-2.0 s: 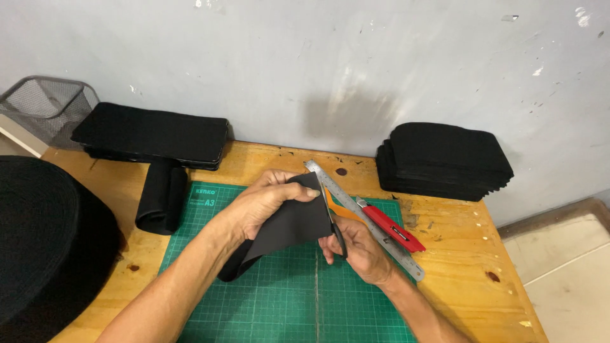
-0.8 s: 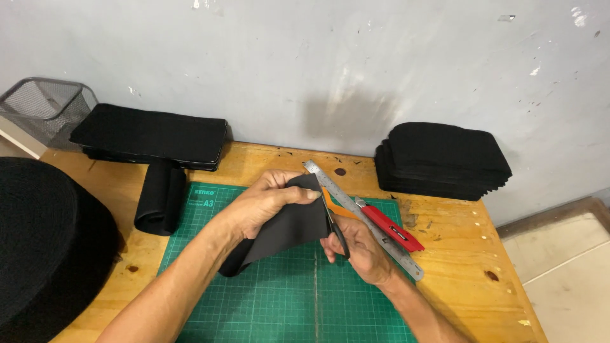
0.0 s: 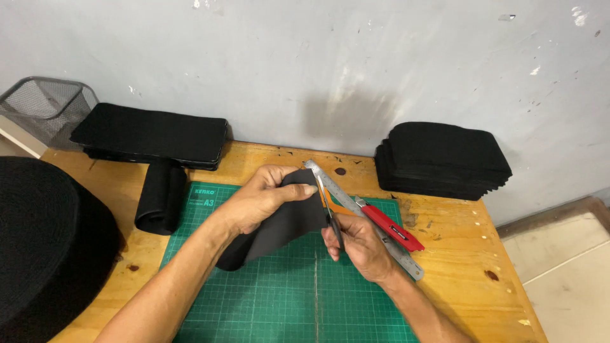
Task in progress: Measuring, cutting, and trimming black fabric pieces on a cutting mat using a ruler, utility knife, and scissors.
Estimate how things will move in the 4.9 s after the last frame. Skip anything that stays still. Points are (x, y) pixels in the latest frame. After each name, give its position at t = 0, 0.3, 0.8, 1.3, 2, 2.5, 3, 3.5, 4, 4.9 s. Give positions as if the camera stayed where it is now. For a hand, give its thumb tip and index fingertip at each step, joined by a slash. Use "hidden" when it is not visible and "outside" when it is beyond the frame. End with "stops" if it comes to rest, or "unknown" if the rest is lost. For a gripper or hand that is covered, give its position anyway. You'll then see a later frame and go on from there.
black fabric strip: (284, 221) (280, 215) (278, 214) (283, 251) (309, 188) (306, 186) (262, 141) (283, 165) (282, 157) (287, 162)
black-handled scissors: (331, 215) (331, 217) (328, 222) (353, 201) (372, 192) (365, 193) (341, 213) (336, 218) stops
left hand: (314, 189)/(306, 197) (307, 179)/(309, 184) (305, 178)/(304, 186) (323, 225)/(316, 227) (315, 195)/(289, 203) (330, 199)/(325, 183) (302, 166)/(291, 143) (306, 183)/(300, 164) (306, 185)/(300, 168) (313, 189)/(309, 169)
right hand: (327, 231)/(335, 246) (333, 230)/(333, 246) (327, 235)/(327, 247) (338, 212)/(339, 211) (353, 199)/(366, 198) (349, 204)/(364, 195) (335, 227)/(333, 235) (333, 230)/(335, 241) stops

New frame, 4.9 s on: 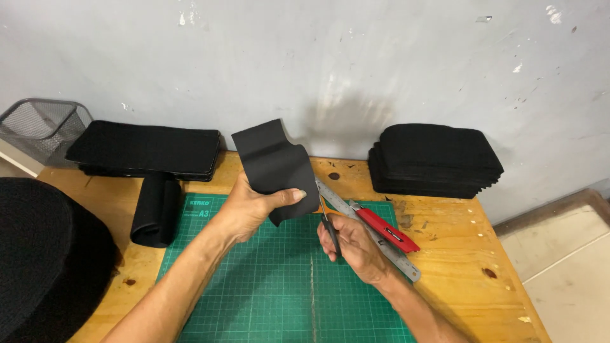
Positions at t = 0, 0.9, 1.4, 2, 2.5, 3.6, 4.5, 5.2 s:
black fabric strip: (276, 169) (274, 168) (267, 162) (263, 159) (295, 176) (303, 201) (303, 206) (286, 162)
black-handled scissors: (326, 219) (327, 217) (329, 219) (326, 221) (340, 205) (347, 205) (337, 205) (335, 219)
left hand: (303, 194)/(299, 174) (305, 198)/(299, 168) (302, 196)/(289, 164) (300, 195)/(283, 159) (321, 209)/(315, 179) (299, 190)/(292, 170) (314, 207)/(302, 165) (308, 199)/(271, 128)
right hand: (325, 235)/(326, 245) (318, 234)/(323, 243) (323, 231)/(327, 243) (318, 232)/(326, 245) (326, 221)/(339, 209) (334, 222)/(332, 219) (321, 222)/(335, 213) (328, 230)/(328, 237)

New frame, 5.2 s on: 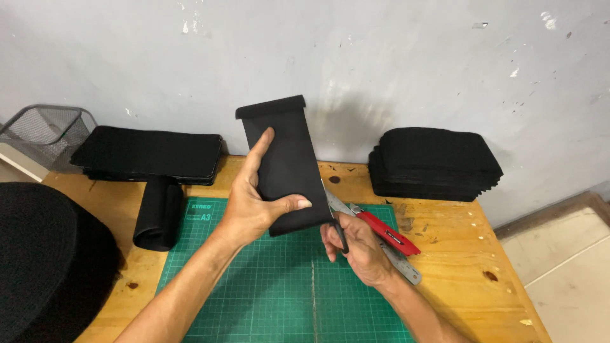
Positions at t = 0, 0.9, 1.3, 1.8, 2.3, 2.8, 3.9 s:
black fabric strip: (286, 165) (292, 170) (297, 174) (299, 174) (300, 178) (303, 182) (299, 182)
left hand: (308, 202)/(271, 131) (311, 206)/(277, 136) (315, 211)/(284, 141) (309, 199)/(285, 143) (309, 204)/(283, 143) (312, 205)/(292, 150) (305, 198)/(286, 147)

